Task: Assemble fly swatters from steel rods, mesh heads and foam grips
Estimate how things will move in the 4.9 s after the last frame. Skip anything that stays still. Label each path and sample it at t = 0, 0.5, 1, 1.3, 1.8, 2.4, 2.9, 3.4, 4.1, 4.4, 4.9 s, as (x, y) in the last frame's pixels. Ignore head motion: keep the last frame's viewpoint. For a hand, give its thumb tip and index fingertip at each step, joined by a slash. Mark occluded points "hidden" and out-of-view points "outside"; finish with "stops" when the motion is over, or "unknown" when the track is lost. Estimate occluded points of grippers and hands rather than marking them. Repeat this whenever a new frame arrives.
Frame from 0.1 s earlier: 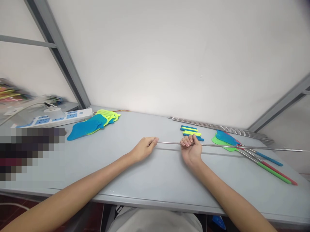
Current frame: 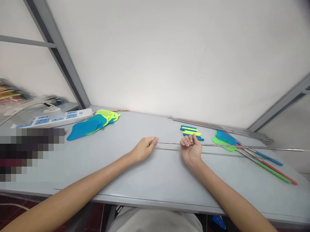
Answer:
left hand: (158, 140)/(151, 147) (158, 140)/(152, 147) (159, 140)/(152, 147) (160, 141)/(153, 149) (162, 144)/(154, 150) (162, 145)/(154, 151) (165, 147)/(157, 153) (166, 147)/(158, 154) (166, 147)/(161, 155) (164, 150)/(159, 157) (164, 152)/(160, 160)
right hand: (196, 134)/(193, 143) (196, 134)/(193, 143) (196, 135)/(192, 144) (191, 135)/(190, 144) (189, 137)/(189, 145) (188, 138)/(188, 146) (188, 138)/(185, 147) (186, 138)/(185, 146) (198, 133)/(194, 141) (194, 135)/(192, 143) (193, 137)/(189, 146)

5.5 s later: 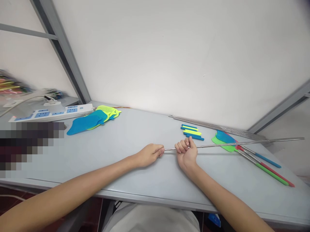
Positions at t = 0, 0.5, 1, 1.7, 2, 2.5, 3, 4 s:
long steel rod: (223, 144) (225, 145) (224, 144) (224, 143) (225, 139) (228, 139) (220, 136) (210, 137)
left hand: (164, 150)/(160, 158) (165, 150)/(160, 158) (164, 152)/(161, 159) (165, 150)/(160, 158) (168, 150)/(163, 158) (167, 147)/(161, 155) (163, 142)/(161, 150) (159, 133)/(159, 136)
right hand: (193, 136)/(189, 146) (192, 137)/(187, 147) (190, 138)/(185, 147) (189, 136)/(185, 145) (188, 136)/(184, 144) (191, 133)/(188, 140) (205, 129)/(205, 134) (210, 131)/(213, 133)

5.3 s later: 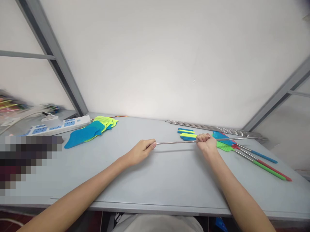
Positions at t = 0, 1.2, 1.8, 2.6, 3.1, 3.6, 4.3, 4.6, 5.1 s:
long steel rod: (204, 140) (206, 141) (215, 137) (211, 139) (210, 141) (210, 143) (209, 144) stops
left hand: (156, 144)/(150, 151) (156, 142)/(149, 151) (157, 147)/(154, 154) (156, 145)/(155, 151) (153, 149)/(150, 154) (154, 150)/(151, 156) (154, 150)/(152, 156) (154, 150)/(153, 157) (155, 153)/(154, 159)
right hand: (206, 134)/(210, 138) (205, 134)/(208, 140) (214, 129)/(214, 135) (210, 131)/(211, 136) (205, 134)/(206, 140) (203, 135)/(203, 141) (201, 137)/(201, 143) (201, 137)/(201, 143) (200, 138)/(199, 144)

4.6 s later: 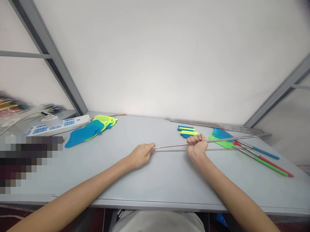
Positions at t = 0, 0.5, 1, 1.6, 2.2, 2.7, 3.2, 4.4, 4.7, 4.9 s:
long steel rod: (209, 141) (210, 143) (210, 143) (210, 144) (210, 145) (208, 147) (207, 148) (206, 150) stops
left hand: (153, 148)/(152, 155) (155, 150)/(153, 156) (155, 151)/(154, 157) (156, 151)/(154, 157) (156, 152)/(155, 158) (156, 153)/(155, 158) (157, 152)/(155, 158) (159, 154)/(156, 160) stops
right hand: (200, 134)/(200, 140) (199, 135)/(199, 141) (199, 136)/(198, 142) (198, 137)/(197, 143) (196, 138)/(195, 144) (194, 139)/(193, 145) (191, 140)/(191, 147) (190, 142)/(189, 148) stops

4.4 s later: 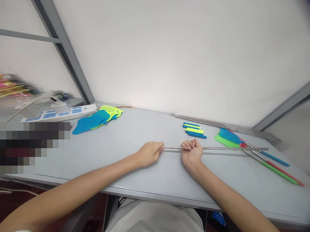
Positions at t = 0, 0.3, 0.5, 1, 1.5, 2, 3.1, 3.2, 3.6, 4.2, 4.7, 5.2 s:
long steel rod: (212, 148) (211, 148) (210, 149) (210, 149) (210, 150) (211, 150) (212, 150) (213, 149) (216, 140) (213, 140) (213, 140) (212, 142)
left hand: (163, 148)/(160, 154) (163, 148)/(160, 154) (164, 148)/(160, 154) (163, 148)/(160, 154) (165, 150)/(161, 156) (167, 152)/(163, 158) (167, 153)/(164, 159) (168, 152)/(164, 159) (171, 150)/(169, 156) (170, 151)/(162, 157) stops
right hand: (195, 139)/(194, 145) (194, 139)/(194, 145) (194, 140)/(194, 145) (194, 140)/(194, 146) (192, 141)/(193, 147) (191, 142)/(191, 148) (191, 142)/(191, 149) (191, 141)/(191, 147) (196, 133)/(195, 141) (197, 133)/(199, 140) (197, 133)/(199, 140) (196, 135)/(197, 141)

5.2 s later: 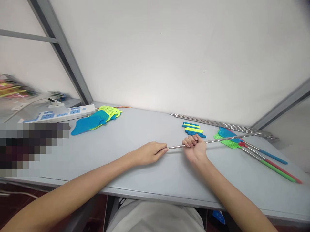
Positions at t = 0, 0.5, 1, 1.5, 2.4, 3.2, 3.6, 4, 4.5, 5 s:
long steel rod: (211, 141) (210, 144) (209, 148) (209, 149) (212, 140) (206, 137) (202, 133) (201, 135) (200, 137) (200, 139)
left hand: (168, 150)/(163, 157) (168, 150)/(162, 156) (167, 150)/(160, 156) (168, 151)/(161, 157) (168, 148)/(165, 154) (166, 142)/(165, 146) (163, 139)/(162, 144) (163, 140)/(163, 144) (163, 142)/(163, 146) (162, 140)/(162, 143)
right hand: (195, 135)/(197, 140) (194, 136)/(196, 142) (193, 140)/(193, 147) (191, 142)/(192, 148) (189, 133)/(189, 141) (188, 130)/(188, 134) (196, 127)/(197, 130) (197, 129)/(201, 131) (197, 130)/(201, 133) (197, 133)/(201, 135)

